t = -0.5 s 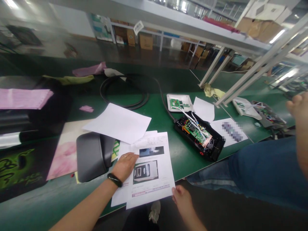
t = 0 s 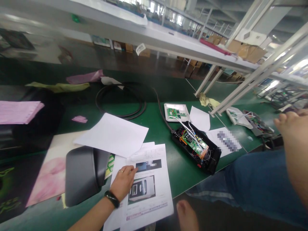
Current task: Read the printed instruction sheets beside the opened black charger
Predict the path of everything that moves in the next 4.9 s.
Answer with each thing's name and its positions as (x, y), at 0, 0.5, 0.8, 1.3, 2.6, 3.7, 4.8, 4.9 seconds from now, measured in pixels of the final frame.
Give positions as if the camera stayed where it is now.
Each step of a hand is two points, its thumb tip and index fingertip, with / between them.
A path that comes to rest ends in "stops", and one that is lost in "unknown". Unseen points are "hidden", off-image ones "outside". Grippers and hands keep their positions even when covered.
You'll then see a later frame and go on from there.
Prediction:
left hand: (132, 176)/(138, 169) (133, 171)/(140, 163) (133, 172)/(139, 161) (134, 170)/(139, 159) (130, 169)/(139, 162) (136, 169)/(143, 162) (134, 171)/(142, 163) (135, 171)/(142, 163)
right hand: (178, 203)/(176, 207) (156, 169)/(153, 164) (157, 164)/(156, 156) (158, 164)/(156, 156) (136, 196)/(137, 177) stops

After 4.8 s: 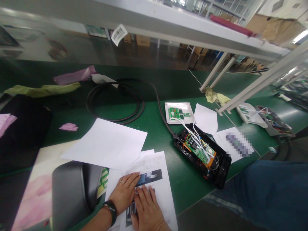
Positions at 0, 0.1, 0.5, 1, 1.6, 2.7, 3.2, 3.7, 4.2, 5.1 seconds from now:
left hand: (131, 188)/(140, 177) (132, 187)/(140, 177) (132, 188)/(140, 178) (131, 187)/(141, 177) (144, 180)/(149, 173) (146, 178)/(150, 166) (146, 178)/(151, 167) (146, 178)/(151, 167) (146, 177)/(152, 167) (139, 187)/(152, 166)
right hand: (133, 219)/(135, 195) (133, 219)/(135, 195) (133, 219)/(135, 195) (134, 219)/(135, 198) (187, 180)/(186, 178) (187, 176)/(186, 175) (187, 176)/(186, 175) (187, 176)/(186, 175) (188, 178)/(187, 178) unknown

